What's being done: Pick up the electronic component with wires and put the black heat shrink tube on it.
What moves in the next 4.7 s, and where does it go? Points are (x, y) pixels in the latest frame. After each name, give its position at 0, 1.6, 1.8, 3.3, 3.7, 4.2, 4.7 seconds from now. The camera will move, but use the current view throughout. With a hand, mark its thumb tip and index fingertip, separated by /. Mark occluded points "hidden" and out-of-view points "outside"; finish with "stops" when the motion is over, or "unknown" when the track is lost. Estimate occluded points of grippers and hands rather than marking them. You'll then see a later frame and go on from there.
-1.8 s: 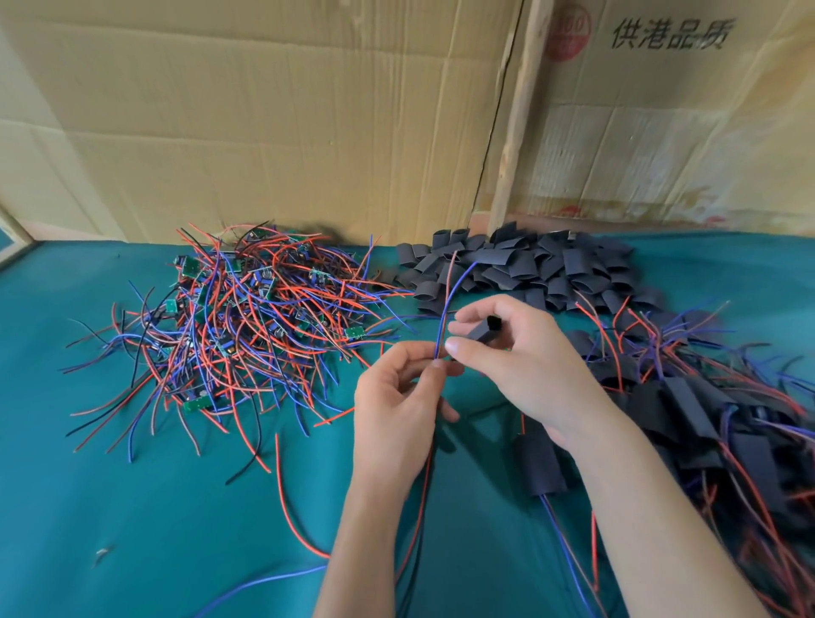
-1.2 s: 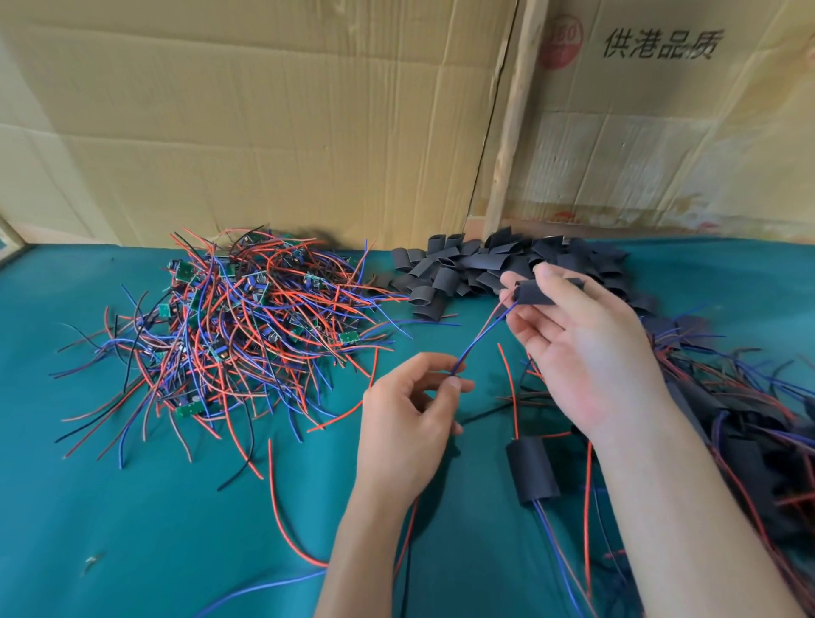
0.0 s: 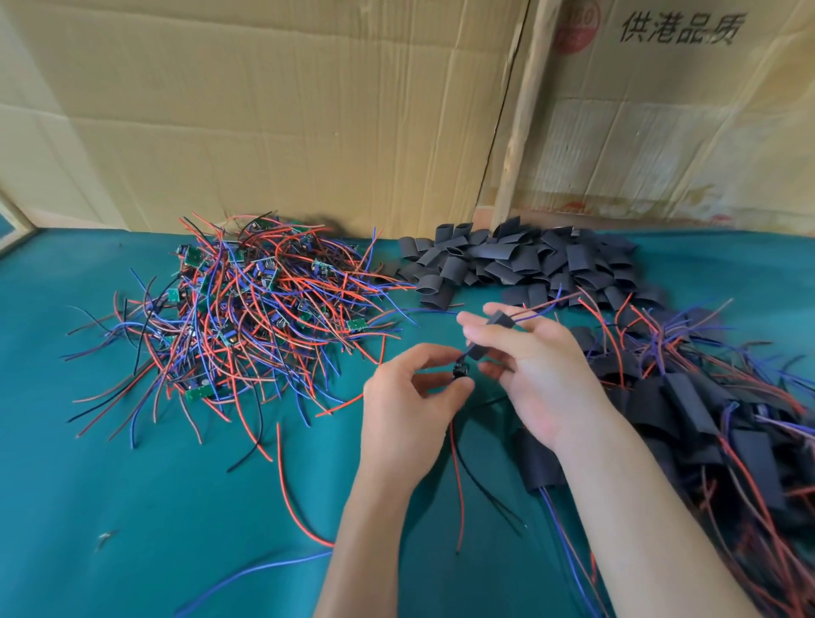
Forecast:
black heat shrink tube: (489, 335) hidden (725, 413) hidden hidden hidden hidden
black heat shrink tube: hidden hidden hidden hidden (451, 295) (458, 350) (460, 371)
left hand: (468, 383)/(463, 357) (427, 367)/(432, 355) (422, 367)/(429, 357) (412, 348)/(428, 355) (419, 369)/(434, 356) (412, 365)/(425, 356) (421, 368)/(439, 353)

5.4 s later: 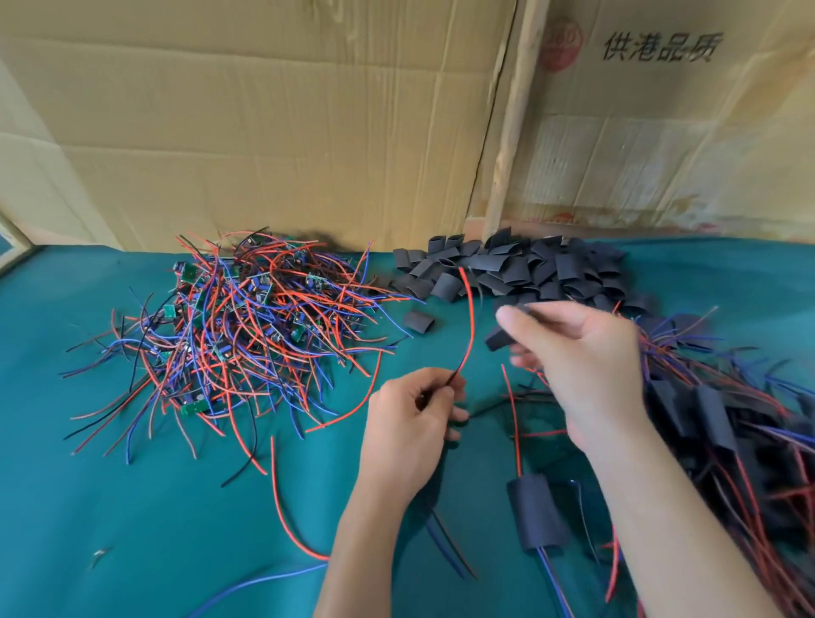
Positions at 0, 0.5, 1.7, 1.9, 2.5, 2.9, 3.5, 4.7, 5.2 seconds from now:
small circuit board with wires: (430, 396) (442, 404) (449, 407) (449, 407) (448, 392) (461, 390) (469, 382) stops
black heat shrink tube: (506, 334) (564, 275) (575, 280) (564, 286) (482, 349) (484, 366) (495, 365) (500, 370) (477, 379)
left hand: (439, 392)/(465, 389) (455, 398)/(474, 403) (458, 399)/(473, 397) (458, 400)/(476, 394) (476, 389)/(462, 352) (450, 407)/(475, 342) (464, 394)/(469, 382) (457, 392)/(471, 383) (458, 387)/(458, 386)
right hand: (501, 313)/(510, 314) (560, 257)/(579, 252) (574, 258)/(594, 258) (556, 269)/(573, 272) (478, 337)/(491, 329) (482, 349)/(492, 354) (492, 348)/(507, 358) (497, 357)/(505, 358) (467, 361)/(479, 364)

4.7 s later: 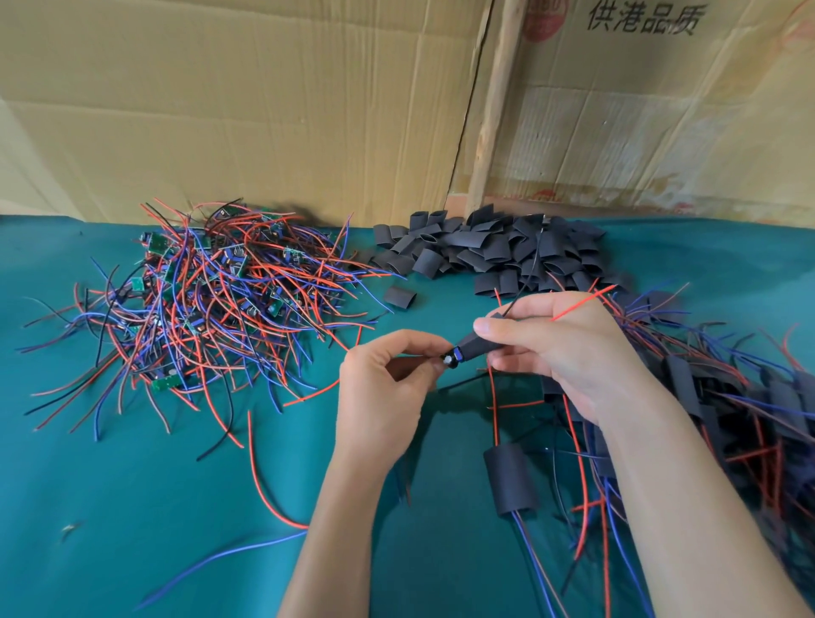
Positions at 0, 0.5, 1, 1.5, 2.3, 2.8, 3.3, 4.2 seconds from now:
small circuit board with wires: (452, 357) (449, 356) (617, 338) hidden hidden hidden hidden hidden
black heat shrink tube: (479, 343) (455, 351) (615, 329) hidden hidden hidden hidden hidden
small circuit board with wires: hidden hidden hidden hidden hidden (388, 333) (417, 350) (358, 342)
black heat shrink tube: (400, 297) (400, 297) (400, 297) (400, 297) (417, 366) (435, 441) (423, 441) (401, 443)
left hand: (436, 365)/(450, 354) (437, 359)/(437, 358) (427, 352)/(433, 363) (399, 358)/(415, 354) (387, 356)/(404, 350) (373, 324)/(384, 327) (406, 338)/(398, 340) (353, 313)/(352, 317)
right hand: (475, 330)/(483, 331) (446, 333)/(458, 336) (572, 302)/(574, 307) (416, 294)/(404, 279) (377, 293)/(386, 302) (403, 432)/(437, 443) (432, 413)/(482, 389) (404, 421)/(365, 424)

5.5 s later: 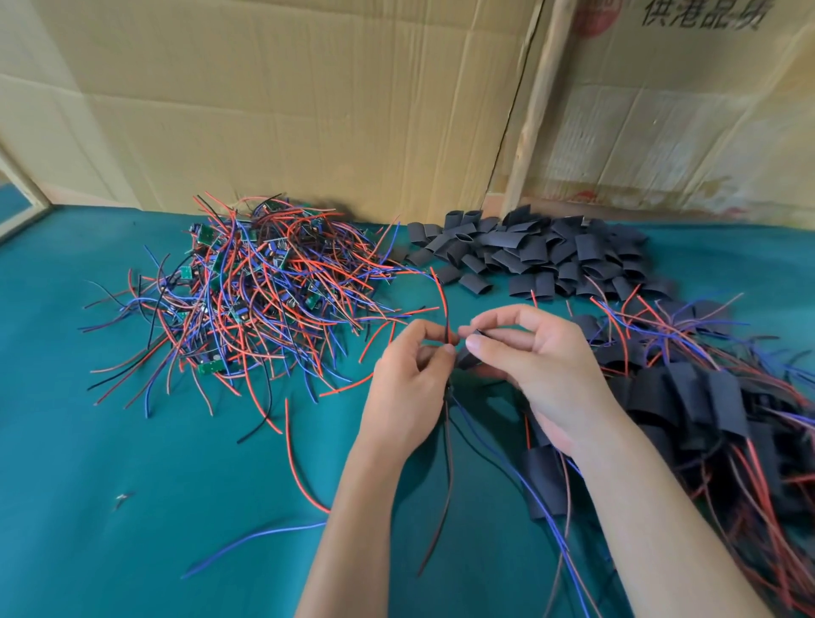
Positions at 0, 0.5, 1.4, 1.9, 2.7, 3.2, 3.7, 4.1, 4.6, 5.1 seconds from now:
small circuit board with wires: (448, 370) (453, 379) (446, 375) (465, 353) (473, 335) (469, 346) (477, 353) (481, 352) (480, 350) (488, 353)
black heat shrink tube: (471, 353) (577, 293) (548, 308) (483, 340) (501, 329) (495, 334) (501, 340) (503, 343) (503, 344) (495, 348)
left hand: (451, 347)/(457, 348) (473, 372)/(496, 374) (468, 371)/(490, 369) (479, 370)/(469, 333) (464, 350)/(446, 310) (464, 361)/(459, 339) (466, 366)/(471, 351) (478, 370)/(480, 352) (480, 368)/(480, 347) (495, 372)/(478, 358)
right hand: (469, 342)/(476, 329) (589, 281)/(590, 282) (549, 292)/(556, 286) (475, 321)/(505, 301) (501, 308)/(514, 296) (494, 313)/(503, 300) (500, 327)/(505, 307) (500, 328)/(507, 307) (501, 329)/(505, 309) (494, 336)/(498, 309)

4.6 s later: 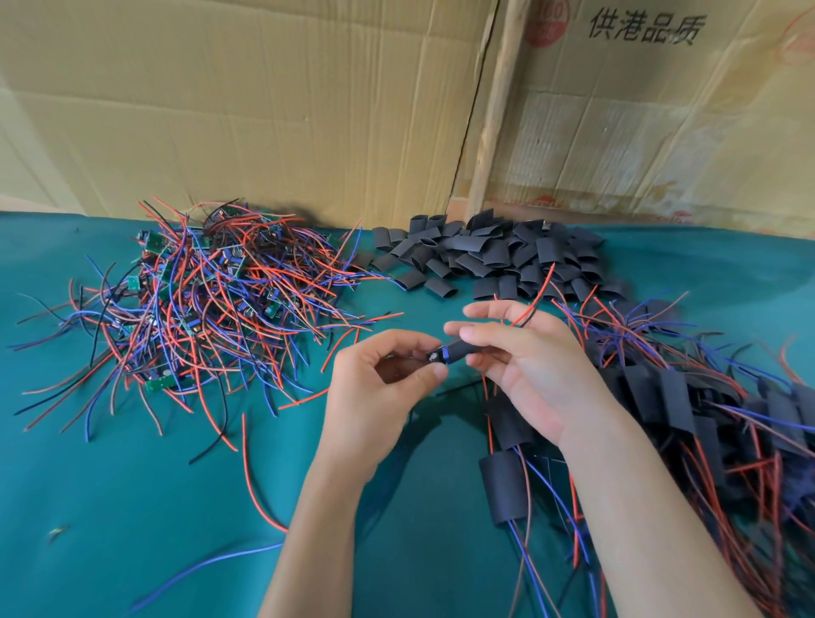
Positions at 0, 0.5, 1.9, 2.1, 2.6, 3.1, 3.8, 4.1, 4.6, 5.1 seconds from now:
small circuit board with wires: (439, 356) (447, 359) hidden (661, 412) stops
black heat shrink tube: (462, 349) (454, 354) hidden (687, 431) stops
small circuit board with wires: hidden hidden hidden hidden (311, 320) (369, 347) (391, 358) (386, 352) (393, 369) (385, 363)
black heat shrink tube: (441, 287) (441, 287) (441, 287) (441, 287) (441, 287) (441, 287) (435, 287) (456, 281) (467, 300) (484, 312)
left hand: (442, 373)/(441, 352) (456, 377)/(439, 364) (399, 360)/(400, 372) (405, 371)/(397, 390) (393, 354)/(397, 338) (363, 328)/(376, 331) (394, 335)/(403, 345) (392, 332)/(400, 334) (425, 335)/(425, 316) (404, 343)/(418, 344)
right hand: (462, 333)/(466, 314) (455, 340)/(458, 314) (356, 323)/(336, 315) (340, 328)/(323, 323) (389, 308)/(391, 306) (424, 438)/(421, 431) (430, 291)/(444, 283) (443, 289)/(448, 276) (462, 305)/(458, 278) (476, 314)/(477, 292)

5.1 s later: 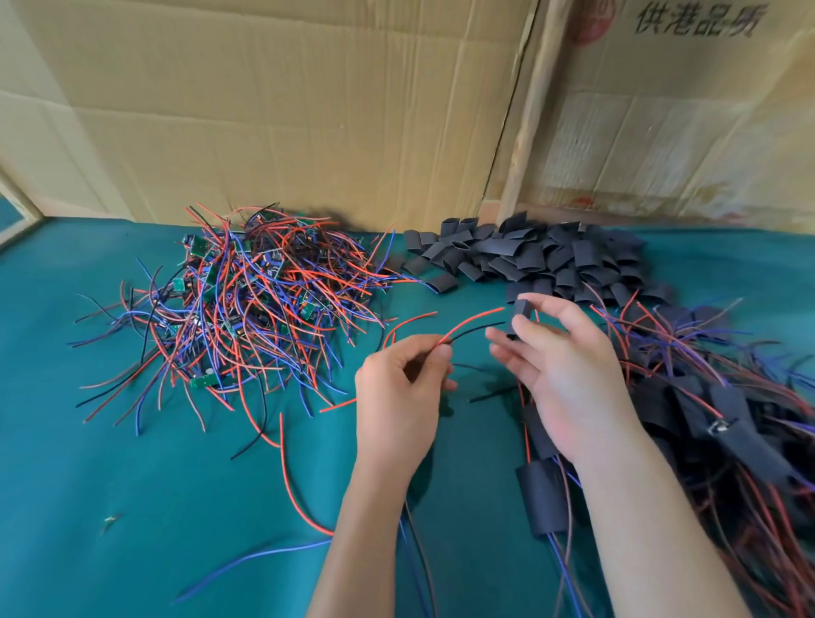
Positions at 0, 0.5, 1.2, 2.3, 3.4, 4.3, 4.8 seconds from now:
small circuit board with wires: (420, 367) (412, 366) (417, 367) (455, 372) (458, 354) (467, 337) (687, 304)
black heat shrink tube: (522, 317) (513, 311) (501, 320) (503, 318) (480, 339) (475, 331) (678, 296)
left hand: (439, 347)/(453, 348) (438, 336)/(449, 346) (445, 338)/(459, 347) (454, 374)/(475, 361) (451, 361)/(451, 355) (457, 357)/(468, 335) (444, 362)/(457, 356)
right hand: (513, 319)/(514, 296) (510, 312)/(516, 300) (491, 323)/(517, 322) (504, 316)/(515, 306) (482, 331)/(489, 328) (478, 335)/(476, 316) (660, 274)/(625, 286)

